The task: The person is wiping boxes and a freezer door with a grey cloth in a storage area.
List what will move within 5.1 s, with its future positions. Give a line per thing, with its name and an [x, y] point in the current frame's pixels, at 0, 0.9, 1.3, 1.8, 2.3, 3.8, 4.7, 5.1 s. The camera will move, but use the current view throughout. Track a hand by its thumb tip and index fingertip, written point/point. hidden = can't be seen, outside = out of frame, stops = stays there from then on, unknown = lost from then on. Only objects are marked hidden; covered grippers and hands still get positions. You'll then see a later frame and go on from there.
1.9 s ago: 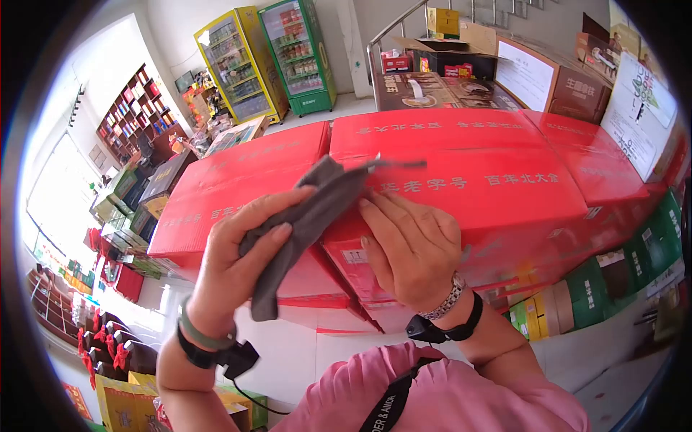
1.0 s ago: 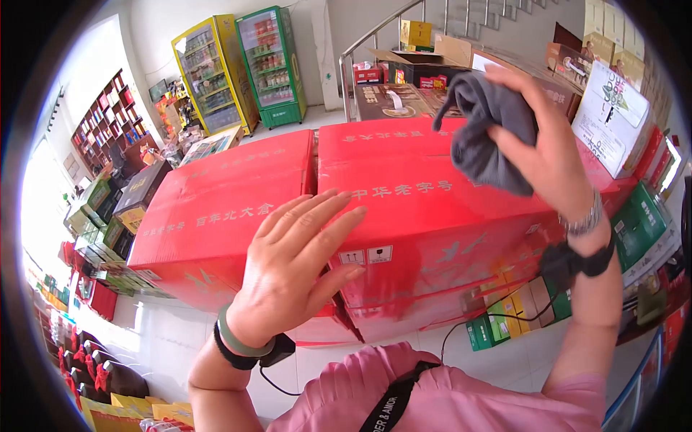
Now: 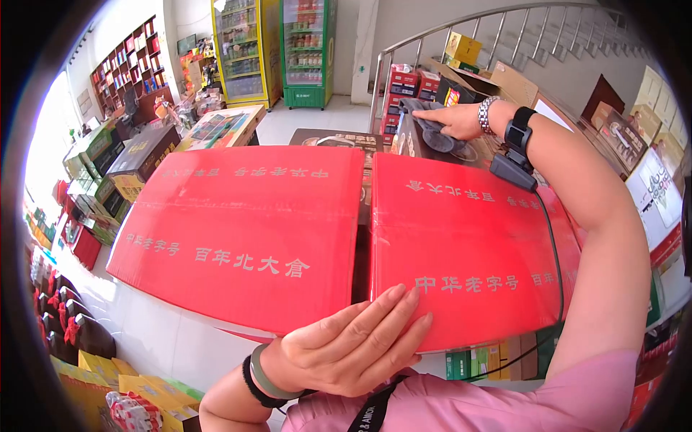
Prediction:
grey cloth: [435, 127] [462, 153] [489, 219] [551, 291] [481, 347] [553, 328] [529, 331] [531, 328]
left hand: [416, 348]/[415, 314] [413, 353]/[422, 322] [394, 358]/[420, 338] [383, 356]/[425, 344] [403, 359]/[425, 336] [423, 355]/[422, 313] [433, 360]/[427, 311] [432, 359]/[426, 309]
right hand: [444, 133]/[415, 114] [462, 139]/[472, 139] [505, 214]/[486, 167] [558, 306]/[566, 272] [461, 360]/[500, 331] [546, 329]/[561, 326] [534, 330]/[538, 330] [537, 328]/[533, 324]

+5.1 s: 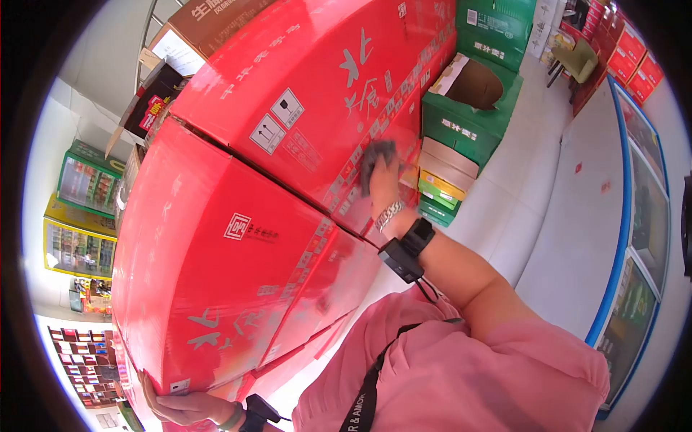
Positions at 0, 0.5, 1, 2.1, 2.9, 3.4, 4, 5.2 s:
grey cloth: [375, 162] [383, 180] [357, 211] [341, 224] [582, 212] [598, 150] [595, 85] [573, 28]
left hand: [155, 399]/[141, 374] [155, 398]/[142, 374] [155, 398]/[142, 376] [154, 399]/[143, 388] [616, 126]/[625, 113] [607, 80]/[612, 76] [588, 43]/[590, 38] [557, 6]/[558, 3]
right hand: [376, 156]/[378, 152] [388, 177]/[395, 175] [360, 199]/[350, 202] [347, 238]/[347, 207] [587, 209]/[577, 197] [602, 149]/[594, 143] [597, 82]/[591, 80] [575, 28]/[571, 26]

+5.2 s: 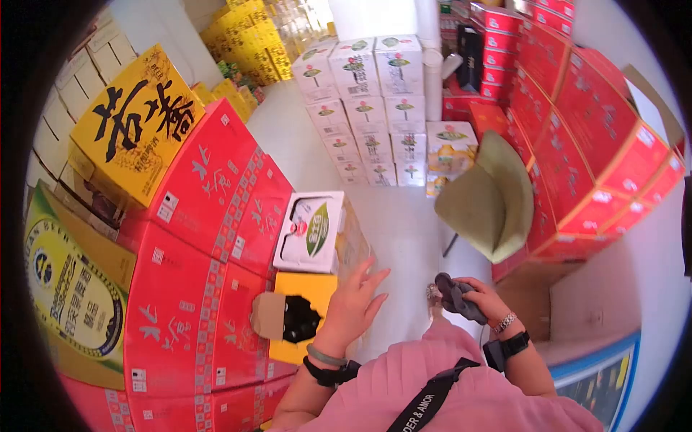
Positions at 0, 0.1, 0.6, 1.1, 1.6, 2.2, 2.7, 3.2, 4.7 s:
grey cloth: [457, 298] [455, 273] [384, 141] [337, 111] [277, 109] [266, 111] [247, 99] [230, 101] [183, 114]
red-brown wooden door with poster: hidden hidden [158, 145] [158, 145] [158, 145] [158, 145] [158, 145] [158, 145] [162, 125]
left hand: [383, 296]/[386, 271] [381, 272]/[382, 248] [359, 145]/[354, 129] [319, 113]/[313, 103] [270, 108]/[264, 105] [222, 111]/[220, 105] [201, 110]/[200, 107] [181, 115]/[179, 113] [190, 119]/[189, 122]
right hand: [463, 297]/[451, 282] [461, 271]/[449, 260] [388, 136]/[377, 137] [337, 106]/[332, 110] [274, 105]/[273, 109] [265, 108]/[266, 110] [246, 97]/[247, 99] [230, 98]/[231, 100] [183, 114]/[181, 116]

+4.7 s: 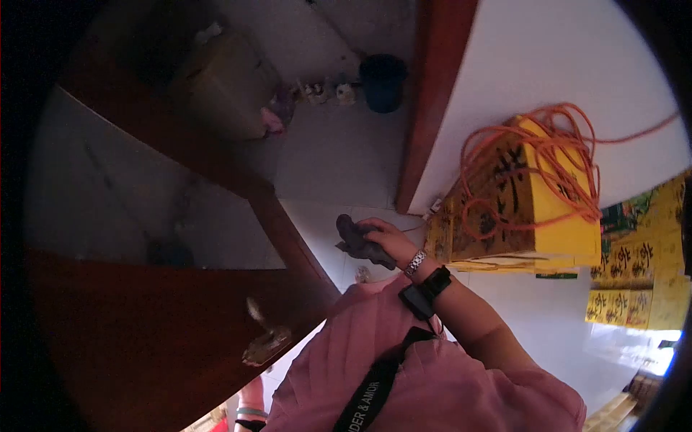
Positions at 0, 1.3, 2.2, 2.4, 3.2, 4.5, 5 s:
grey cloth: [360, 242] [292, 88] [345, 131] [326, 203] [239, 374] hidden outside
red-brown wooden door with poster: [162, 286] [209, 72] [190, 52] [190, 52] [132, 330] hidden hidden
left hand: [265, 371]/[259, 361] [232, 166]/[234, 161] [330, 69]/[340, 70] [337, 106]/[350, 112] [366, 292]/[369, 309] outside outside
right hand: [366, 235]/[356, 226] [292, 84]/[290, 87] [346, 128]/[353, 129] [329, 200]/[339, 208] [236, 364]/[234, 369] [259, 385]/[259, 377] outside

